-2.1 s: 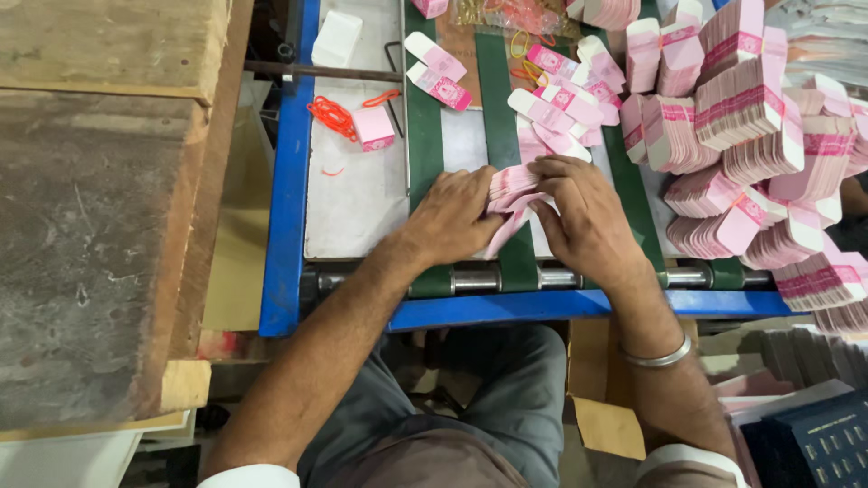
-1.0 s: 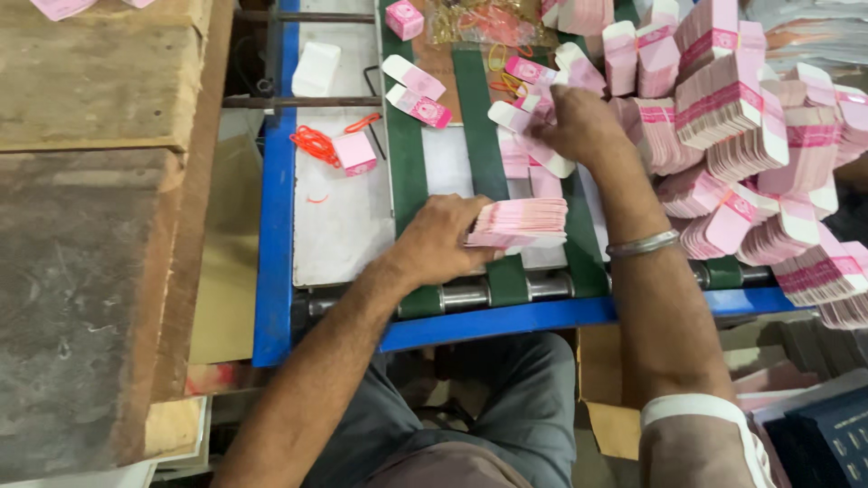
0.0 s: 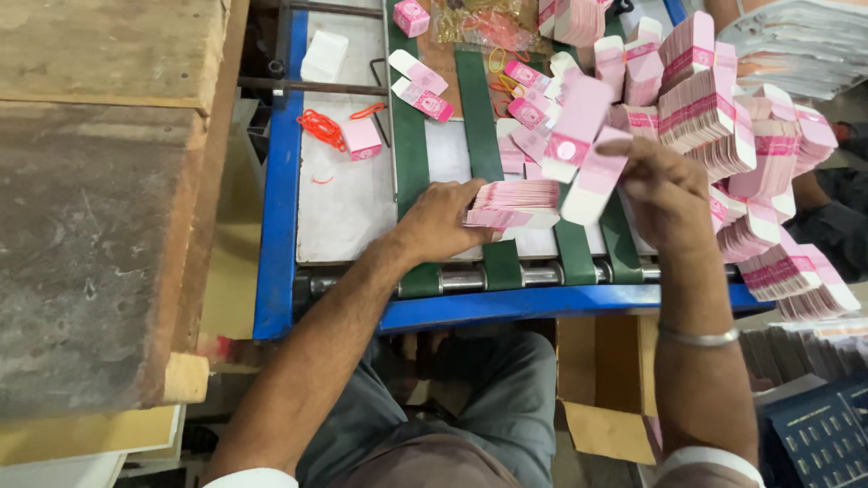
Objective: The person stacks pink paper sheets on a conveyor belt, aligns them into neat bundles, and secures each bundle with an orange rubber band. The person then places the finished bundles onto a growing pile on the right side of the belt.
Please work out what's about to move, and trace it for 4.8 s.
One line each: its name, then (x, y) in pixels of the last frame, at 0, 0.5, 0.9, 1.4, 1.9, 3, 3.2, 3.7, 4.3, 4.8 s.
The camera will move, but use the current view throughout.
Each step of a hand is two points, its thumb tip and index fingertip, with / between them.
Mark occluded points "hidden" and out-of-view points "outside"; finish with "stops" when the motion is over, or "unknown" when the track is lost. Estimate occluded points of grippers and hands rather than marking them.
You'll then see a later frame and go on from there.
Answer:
stack of pink paper carton blanks: (514, 205) (515, 204) (513, 204) (522, 226) (521, 222) (507, 195) (516, 202) (511, 205) (519, 217) (515, 226)
flat pink carton blank: (585, 146) (486, 255) (498, 225) hidden hidden hidden hidden hidden hidden hidden
flat pink carton blank: (534, 144) (534, 144) (534, 144) (536, 144) (585, 89) (530, 220) (519, 221) (516, 219) hidden hidden
left hand: (499, 235)/(493, 196) (498, 239)/(486, 197) (500, 247)/(487, 202) (500, 255)/(498, 213) (501, 252)/(491, 217) (498, 231)/(482, 192) (493, 222)/(482, 193) (500, 245)/(496, 194) (493, 249)/(495, 205) (500, 253)/(499, 208)
right hand: (635, 184)/(618, 155) (548, 262)/(516, 246) (521, 239)/(505, 215) (528, 141)/(548, 118) (608, 86)/(595, 86) (535, 234)/(546, 233) (514, 231)/(528, 241) (497, 252)/(515, 233) (587, 205)/(587, 196) (557, 161)/(548, 132)

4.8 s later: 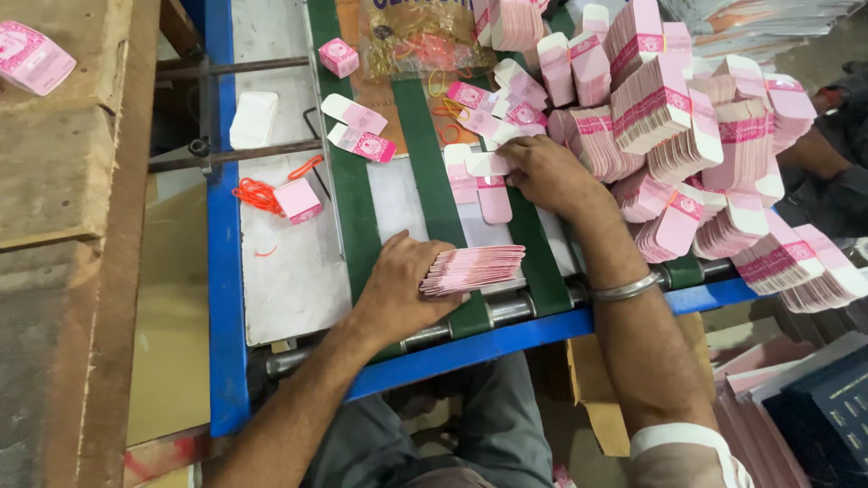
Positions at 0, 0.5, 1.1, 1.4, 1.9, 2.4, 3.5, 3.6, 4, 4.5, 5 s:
stack of pink paper carton blanks: (472, 268) (475, 275) (473, 270) (475, 268) (477, 268) (475, 268) (459, 237) (461, 241) (457, 238) (466, 251) (456, 263)
flat pink carton blank: (477, 184) (471, 181) (455, 155) (460, 160) (466, 163) (489, 161) (483, 264) (487, 258) (479, 273) (474, 267) hidden
flat pink carton blank: (490, 164) (485, 161) hidden hidden hidden hidden (491, 183) stops
left hand: (462, 300)/(451, 252) (462, 303)/(453, 258) (460, 303)/(452, 258) (463, 302)/(452, 255) (463, 302)/(454, 255) (463, 304)/(455, 259) (446, 271)/(437, 242) (446, 278)/(432, 232) (450, 257)/(420, 249) (466, 305)/(438, 239) (457, 291)/(437, 250)
right hand: (514, 178)/(500, 150) (491, 218)/(481, 167) (450, 186)/(454, 132) (466, 173)/(462, 127) (461, 194)/(458, 159) (481, 141)/(481, 118) (521, 253)/(535, 251) (526, 251)/(540, 249) (526, 269)/(532, 258) (501, 268)/(521, 270) (471, 304)/(472, 243)

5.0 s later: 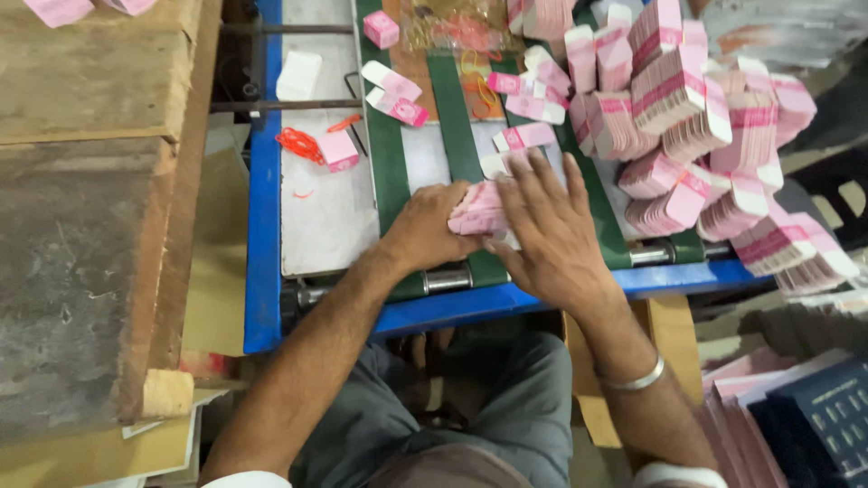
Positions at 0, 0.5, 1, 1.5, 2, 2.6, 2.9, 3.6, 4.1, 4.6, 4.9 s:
stack of pink paper carton blanks: (488, 209) (495, 216) (495, 216) (496, 221) (505, 237) (502, 229) (501, 214) (485, 195) stops
flat pink carton blank: (519, 146) (519, 146) (519, 146) (519, 146) (509, 151) (506, 152) (525, 170) (556, 229) (527, 244) (522, 240) (514, 223)
left hand: (485, 240)/(469, 202) (485, 247)/(473, 210) (482, 248)/(455, 165) (489, 253)/(477, 211) (491, 264)/(485, 223) (491, 261)/(482, 216) (492, 248)/(475, 198) (489, 228)/(459, 195) stops
right hand: (500, 245)/(509, 182) (506, 239)/(526, 169) (511, 239)/(532, 184) (517, 239)/(515, 207) (527, 161)/(514, 118) (523, 169)/(501, 125) (529, 150)/(528, 135) (573, 231)/(584, 215) (558, 277)/(553, 242) (535, 260)/(567, 223) (521, 243)/(571, 206)

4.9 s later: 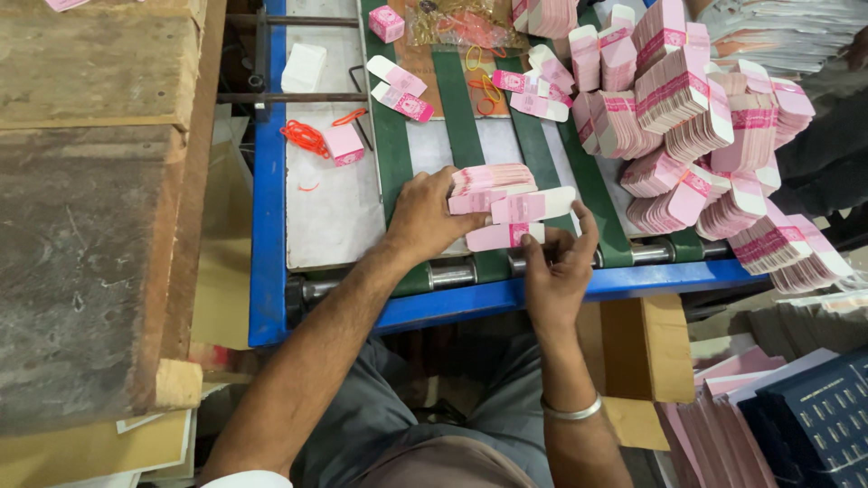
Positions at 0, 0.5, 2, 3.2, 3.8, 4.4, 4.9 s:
stack of pink paper carton blanks: (492, 186) (497, 193) (503, 202) (494, 182) (487, 180) (497, 185) (498, 184)
flat pink carton blank: (532, 95) (532, 95) (527, 90) (552, 73) (524, 204) (508, 210) (507, 212)
left hand: (490, 222)/(462, 187) (488, 225)/(466, 185) (495, 240)/(482, 195) (492, 220)/(468, 182) (489, 220)/(462, 180) (487, 219)/(465, 193) (499, 219)/(467, 192)
right hand: (526, 239)/(576, 204) (523, 235)/(588, 196) (526, 120)/(543, 96) (570, 96)/(571, 83) (541, 217)/(557, 211) (523, 218)/(534, 217) (523, 224)/(527, 230)

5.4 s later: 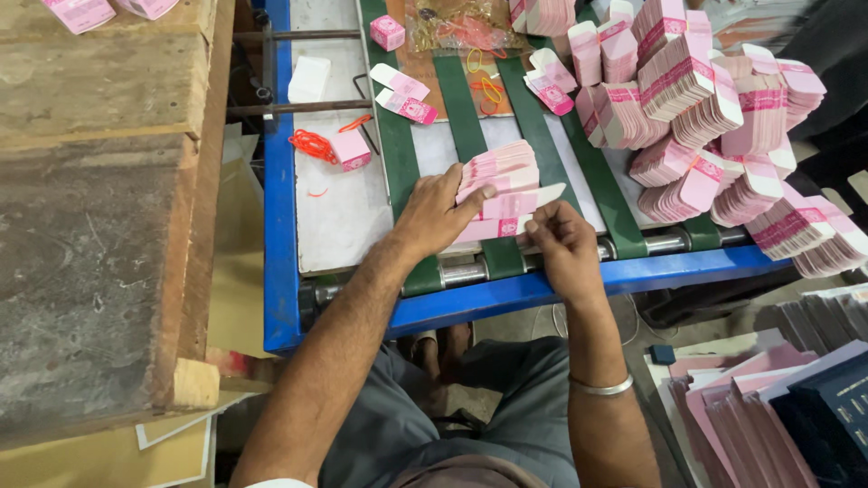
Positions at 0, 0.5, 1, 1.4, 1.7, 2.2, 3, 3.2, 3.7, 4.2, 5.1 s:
stack of pink paper carton blanks: (498, 174) (507, 184) (504, 186) (506, 183) (504, 184) (501, 181) (489, 188) (491, 194) (492, 201) (507, 199) (508, 204)
flat pink carton blank: (549, 81) (549, 81) (549, 81) (550, 64) (523, 55) (598, 116) (481, 232) (482, 228) hidden hidden hidden
left hand: (490, 191)/(465, 188) (512, 231)/(472, 178) (502, 223)/(479, 182) (501, 220)/(478, 190) (502, 220)/(478, 185) (500, 220)/(474, 182) (483, 217)/(472, 182) (496, 208)/(473, 195) (484, 240)/(477, 162) (496, 237)/(478, 190) (497, 240)/(480, 180)
right hand: (529, 222)/(534, 224) (521, 220)/(525, 220) (553, 118)/(569, 110) (539, 98)/(552, 93) (548, 84)/(546, 78) (619, 139)/(621, 127) (510, 221)/(501, 198) (506, 222)/(502, 180) (507, 223)/(512, 155) (514, 222)/(529, 151) (519, 229)/(522, 189)

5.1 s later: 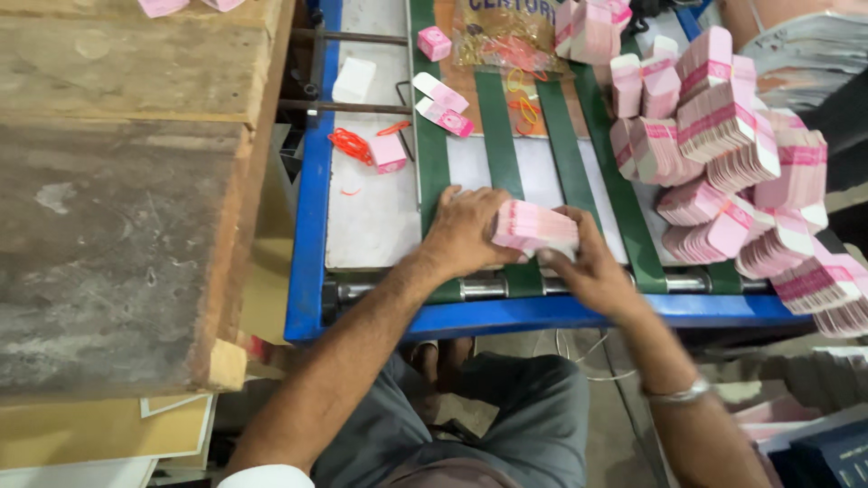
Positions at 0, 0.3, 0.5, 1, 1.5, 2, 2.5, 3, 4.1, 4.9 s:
stack of pink paper carton blanks: (536, 229) (541, 229) (541, 235) (537, 226) (525, 189) (519, 193) (510, 195) (505, 199) (522, 202) (518, 200)
flat pink carton blank: (443, 104) (443, 104) (444, 104) (495, 75) (610, 125) (518, 226) (501, 234) (497, 235) hidden hidden
left hand: (521, 263)/(511, 203) (522, 264)/(510, 214) (523, 268)/(508, 220) (520, 261)/(505, 213) (523, 228)/(493, 183) (511, 216)/(487, 189) (505, 224)/(483, 182) (491, 230)/(500, 183) (520, 241)/(504, 176) (516, 241)/(490, 167)
right hand: (545, 255)/(551, 216) (526, 142)/(529, 121) (458, 141)/(460, 90) (528, 81)/(515, 75) (626, 148)/(624, 128) (543, 223)/(542, 204) (520, 220)/(518, 161) (517, 223)/(514, 172) (523, 228)/(527, 174) (525, 220)/(556, 166)

